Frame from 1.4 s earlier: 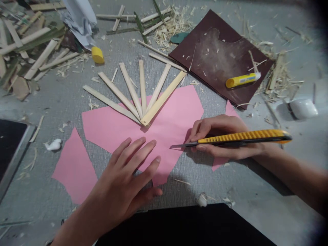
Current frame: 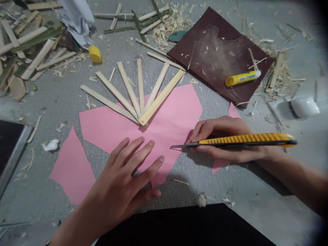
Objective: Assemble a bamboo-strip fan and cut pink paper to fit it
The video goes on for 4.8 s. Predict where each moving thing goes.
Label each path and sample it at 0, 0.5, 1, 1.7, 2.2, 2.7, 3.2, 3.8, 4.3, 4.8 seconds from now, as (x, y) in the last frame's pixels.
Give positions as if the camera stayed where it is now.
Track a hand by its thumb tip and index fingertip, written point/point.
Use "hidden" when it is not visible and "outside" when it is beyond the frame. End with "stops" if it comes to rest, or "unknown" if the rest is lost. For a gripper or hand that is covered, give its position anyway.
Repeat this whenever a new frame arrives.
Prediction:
yellow and black utility knife: (236, 141) (237, 141) (236, 138) (237, 142) (240, 140) (243, 141) (247, 142) (258, 123) (250, 145) (255, 149)
right hand: (200, 156)/(199, 149) (202, 155)/(200, 148) (202, 153)/(201, 144) (203, 156)/(201, 150) (205, 155)/(203, 149) (207, 156)/(206, 150) (209, 156)/(209, 150) (224, 128)/(227, 125) (207, 156)/(208, 148) (209, 157)/(210, 150)

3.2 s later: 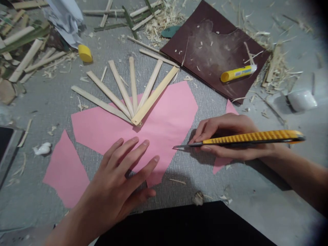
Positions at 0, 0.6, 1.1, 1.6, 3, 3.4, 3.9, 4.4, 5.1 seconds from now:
yellow and black utility knife: (241, 139) (251, 119) (243, 142) (248, 146) (262, 134) (201, 163) (202, 164) (267, 156) (240, 149)
large pink paper sheet: (141, 131) (141, 131) (141, 131) (141, 131) (141, 131) (137, 137) stops
left hand: (151, 184)/(159, 162) (151, 184)/(160, 161) (151, 184)/(160, 161) (151, 183)/(159, 162) (153, 185)/(161, 162) (177, 211)/(173, 169) (174, 213)/(172, 169) (172, 212)/(171, 171) (174, 216)/(171, 170)
right hand: (204, 154)/(203, 149) (217, 126)/(220, 122) (202, 155)/(202, 146) (204, 156)/(204, 149) (212, 135)/(211, 124) (194, 154)/(174, 138) (193, 148)/(174, 135) (211, 152)/(192, 145) (197, 152)/(183, 144)

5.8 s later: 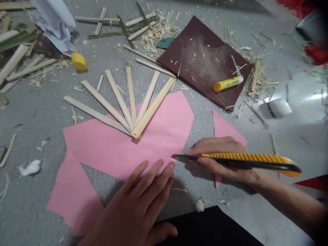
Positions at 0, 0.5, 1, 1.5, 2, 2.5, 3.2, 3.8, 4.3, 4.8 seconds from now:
yellow and black utility knife: (238, 161) (240, 165) (241, 167) (244, 169) (247, 170) (248, 170) (249, 171) (253, 172) (245, 175) (217, 172)
left hand: (178, 227)/(173, 179) (178, 227)/(173, 178) (180, 229)/(174, 177) (179, 228)/(174, 177) (179, 227)/(175, 177) (179, 227)/(175, 176) (186, 223)/(175, 169) (185, 220)/(176, 168) (172, 213)/(169, 178) (176, 228)/(174, 182)
right hand: (198, 162)/(186, 156) (198, 169)/(187, 162) (198, 168)/(188, 164) (200, 170)/(191, 164) (203, 172)/(193, 165) (203, 172)/(194, 164) (204, 172)/(193, 164) (207, 171)/(197, 164) (201, 164)/(191, 149) (199, 152)/(181, 143)

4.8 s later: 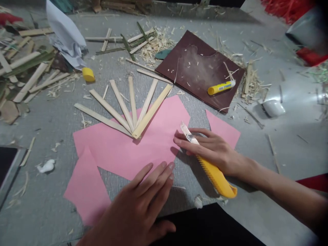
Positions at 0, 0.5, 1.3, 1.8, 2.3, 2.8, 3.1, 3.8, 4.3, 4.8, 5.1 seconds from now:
yellow and black utility knife: (210, 167) (210, 165) (210, 160) (230, 138) (178, 133) (167, 127) (168, 129) (164, 120) (169, 127) (169, 131) (168, 137)
left hand: (176, 223)/(173, 180) (178, 226)/(172, 178) (177, 224)/(171, 176) (147, 200)/(152, 172) (147, 203)/(148, 173) (147, 218)/(151, 173) (146, 219)/(151, 172) (143, 214)/(149, 177) (141, 207)/(147, 174) stops
right hand: (195, 151)/(177, 142) (193, 151)/(176, 141) (195, 146)/(178, 136) (197, 147)/(175, 138) (156, 162)/(148, 156) (152, 155)/(149, 152) (155, 156)/(150, 153) (155, 132)/(160, 137) (152, 139)/(149, 147) (153, 150)/(145, 155) (152, 159)/(141, 160)

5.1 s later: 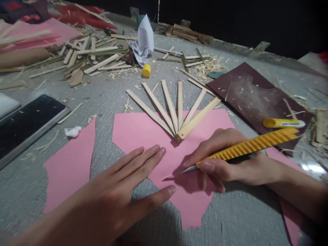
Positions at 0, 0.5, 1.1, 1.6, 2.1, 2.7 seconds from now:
yellow and black utility knife: (240, 151) (239, 150) (244, 149) (244, 149) (248, 150) (249, 148)
right hand: (200, 175)/(181, 170) (199, 172)/(181, 169) (204, 170)/(185, 168) (201, 170)/(184, 168) (203, 171)/(186, 170) (206, 169)/(188, 167)

